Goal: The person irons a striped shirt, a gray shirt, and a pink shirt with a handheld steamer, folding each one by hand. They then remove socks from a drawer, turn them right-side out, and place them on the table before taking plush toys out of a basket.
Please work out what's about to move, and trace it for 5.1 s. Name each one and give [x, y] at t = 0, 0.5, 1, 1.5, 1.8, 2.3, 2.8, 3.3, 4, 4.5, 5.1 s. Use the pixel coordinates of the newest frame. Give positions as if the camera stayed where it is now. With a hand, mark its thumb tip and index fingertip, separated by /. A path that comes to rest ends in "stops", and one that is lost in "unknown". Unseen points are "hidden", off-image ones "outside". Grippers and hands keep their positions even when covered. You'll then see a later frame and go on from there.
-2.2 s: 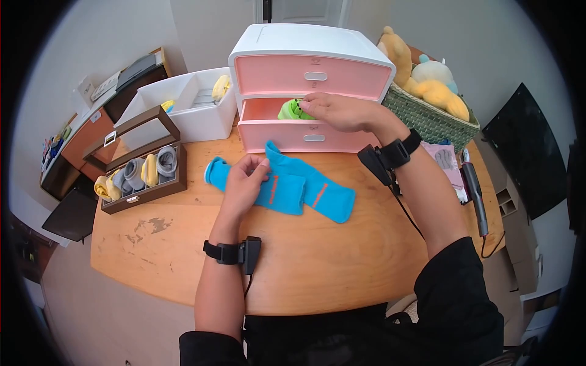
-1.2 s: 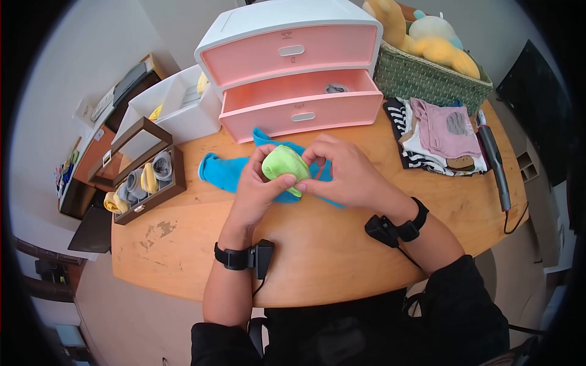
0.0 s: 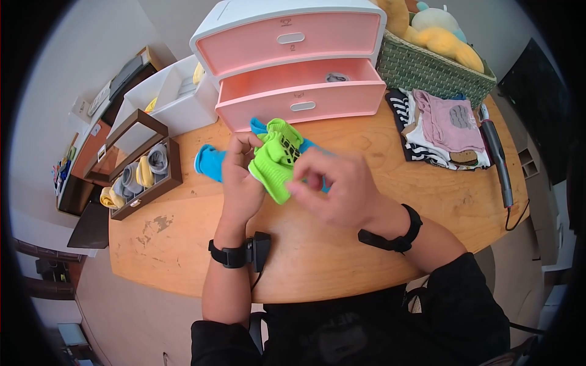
neon green grip sock: [277, 159] [261, 169] [261, 147] [267, 153] [260, 149] [278, 158] [284, 190] [285, 203] [275, 196] stops
neon green grip sock: hidden [313, 138] [359, 100] [344, 119] [307, 163] [296, 198] [273, 217] [252, 222] [232, 231] stops
blue grip sock: [213, 163] [213, 163] [213, 163] [213, 163] [213, 163] [213, 163] [213, 163] [213, 163] [291, 171] [277, 152] [381, 151]
blue grip sock: [311, 156] [311, 156] [311, 156] [311, 156] [311, 156] [311, 156] [311, 156] [311, 156] [300, 151] [287, 134] [378, 146]
left hand: [279, 155]/[261, 146] [241, 147]/[252, 137] [230, 141]/[252, 134] [243, 141]/[259, 129] [246, 140]/[265, 126] [281, 171]/[272, 128] [254, 190]/[257, 151] [255, 182]/[248, 180] [257, 199]/[256, 194] [257, 194]/[257, 189] [240, 171]/[236, 172]
right hand: [293, 187]/[303, 178] [310, 140]/[301, 127] [368, 87]/[362, 71] [359, 90]/[356, 78] [296, 175]/[290, 151] [307, 176]/[290, 164] [302, 193]/[293, 180] [297, 194]/[296, 170] [343, 171]/[355, 156] [336, 140]/[329, 140] [380, 136]/[377, 127]

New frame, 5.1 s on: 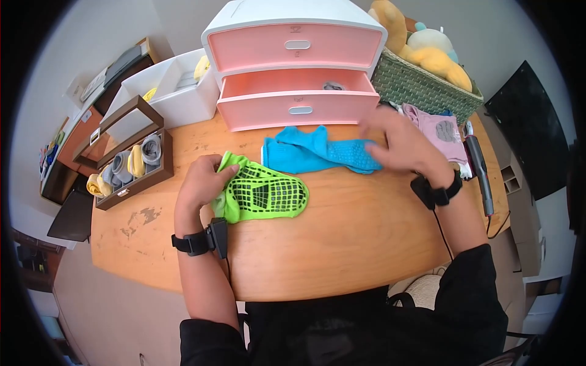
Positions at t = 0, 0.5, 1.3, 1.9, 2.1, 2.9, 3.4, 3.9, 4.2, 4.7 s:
gray socks with blue grips: [332, 86] [313, 96] [272, 119] [279, 146] [281, 149] [295, 165] [292, 174] [282, 151] [288, 155] [275, 152]
left hand: [234, 167]/[229, 168] [230, 147]/[219, 144] [269, 145]/[256, 124] [276, 151]/[277, 132] [274, 152]/[275, 139] [279, 166]/[295, 159] [278, 156]/[292, 150] [267, 148]/[273, 134] [295, 159]/[291, 140] [248, 132]/[258, 130]
right hand: [372, 143]/[370, 134] [307, 70]/[317, 78] [289, 148]/[281, 131] [299, 156]/[301, 140] [302, 151]/[301, 145] [309, 135]/[295, 134] [305, 136]/[290, 133] [287, 162]/[284, 144] [293, 161]/[293, 151] [295, 166]/[288, 152]

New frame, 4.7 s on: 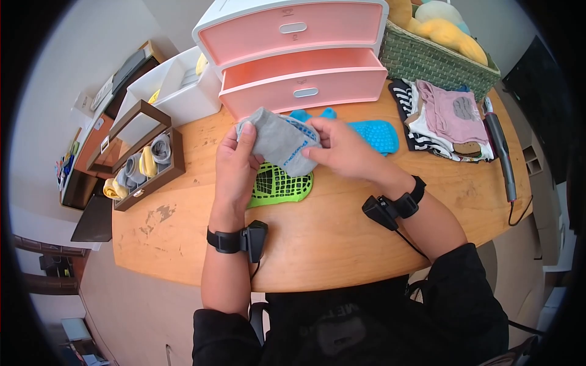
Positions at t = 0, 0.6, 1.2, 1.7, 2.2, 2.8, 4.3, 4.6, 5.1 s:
gray socks with blue grips: [281, 141] [331, 104] [329, 124] [300, 177] stops
pink plastic drawer: [305, 92] [305, 92] [305, 92] [305, 92] [305, 92] [304, 98] [277, 73] [277, 73] hidden
pink plastic drawer with dividers: [293, 27] [293, 27] [293, 27] [293, 27] [293, 27] [293, 27] [292, 30] [294, 46] [299, 59]
left hand: [248, 124]/[260, 120] [282, 142]/[282, 138] [277, 171]/[260, 168] [254, 154]/[237, 154] [260, 155]/[244, 154] stops
right hand: [301, 154]/[294, 139] [346, 83]/[334, 79] [341, 105]/[328, 99] [317, 147]/[317, 138] [334, 114]/[333, 71] [335, 117]/[336, 76] [299, 33]/[300, 29] [307, 54]/[305, 45] [313, 75]/[316, 58]

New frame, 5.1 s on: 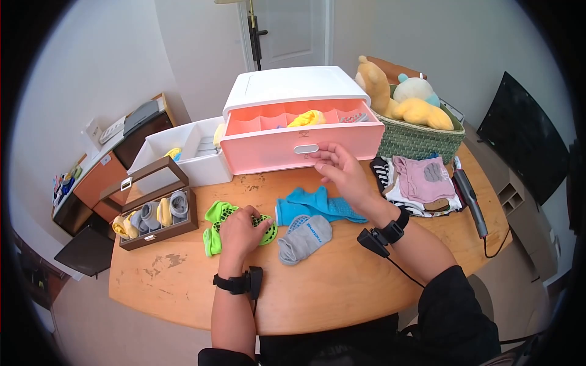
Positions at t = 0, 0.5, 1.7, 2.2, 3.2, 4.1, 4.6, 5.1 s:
yellow socks: [308, 119] [298, 122] [275, 197] [287, 204] [298, 202] [298, 212] stops
left hand: [271, 222]/[255, 220] [270, 221]/[256, 219] [281, 208]/[273, 190] [282, 205]/[279, 190] [293, 214]/[279, 190] [276, 204]/[282, 205] [273, 202]/[280, 199] [264, 196]/[271, 195]
right hand: [316, 163]/[318, 148] [300, 112]/[311, 118] [296, 208]/[289, 194] [306, 206]/[298, 192] [299, 204]/[295, 203] [307, 218]/[300, 197] [304, 210]/[300, 187] [306, 209]/[306, 195]

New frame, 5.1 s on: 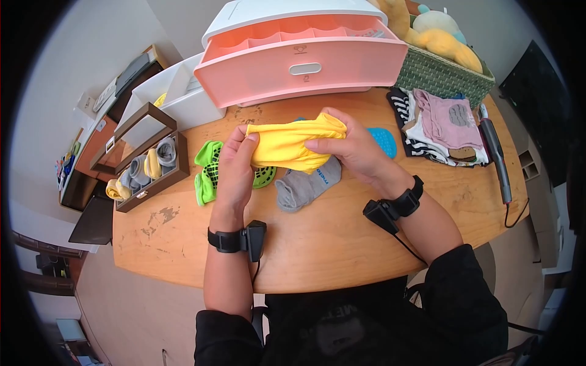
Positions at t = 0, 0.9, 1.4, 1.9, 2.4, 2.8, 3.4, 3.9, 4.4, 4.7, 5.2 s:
yellow socks: [295, 144] [289, 129] [298, 131] [324, 116] [331, 110] [334, 116] stops
gray socks with red grips: [370, 34] [370, 34] [370, 34] [370, 34] [370, 34] [370, 34] [360, 34] [356, 33] [354, 34] [362, 33] [332, 14]
left hand: [253, 131]/[262, 128] [222, 128]/[236, 113] [229, 130]/[240, 125] [247, 128]/[254, 116] [289, 150]/[294, 137] [287, 150]/[293, 139] stops
right hand: [306, 145]/[306, 126] [331, 111]/[311, 101] [340, 106]/[337, 106] [363, 92]/[359, 95] [373, 88]/[372, 89] [389, 86]/[395, 77] [372, 32]/[375, 35] [359, 35]/[369, 36] [365, 37]/[366, 37] [362, 25]/[371, 26] [344, 5]/[350, 12]

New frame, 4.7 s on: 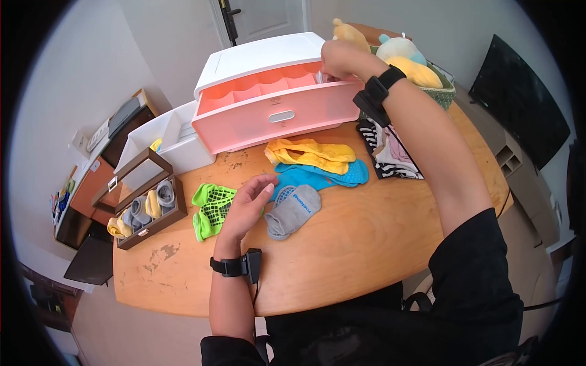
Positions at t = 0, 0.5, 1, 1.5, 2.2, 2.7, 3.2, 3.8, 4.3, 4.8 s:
gray socks with red grips: [326, 77] [296, 74] [273, 137] [266, 135] [273, 174] [277, 179] [279, 195] [279, 193] [278, 186] [280, 192]
pink plastic drawer with dividers: [281, 116] [281, 116] [274, 100] [272, 89] stops
left hand: [271, 186]/[277, 179] [272, 186]/[276, 179] [273, 186]/[277, 179] [273, 187]/[275, 176] [265, 179]/[264, 173] [257, 179]/[270, 170] [247, 182]/[279, 179] [280, 192]/[269, 188] [269, 180]/[265, 180] [273, 186]/[266, 180]
right hand: [326, 69]/[334, 69] [304, 64]/[310, 67] [273, 121]/[275, 115] [264, 118]/[269, 117] [279, 180]/[278, 159] [293, 177]/[278, 166] [292, 181]/[277, 174] [279, 176]/[279, 169] [280, 184]/[276, 166] [280, 196]/[273, 168]

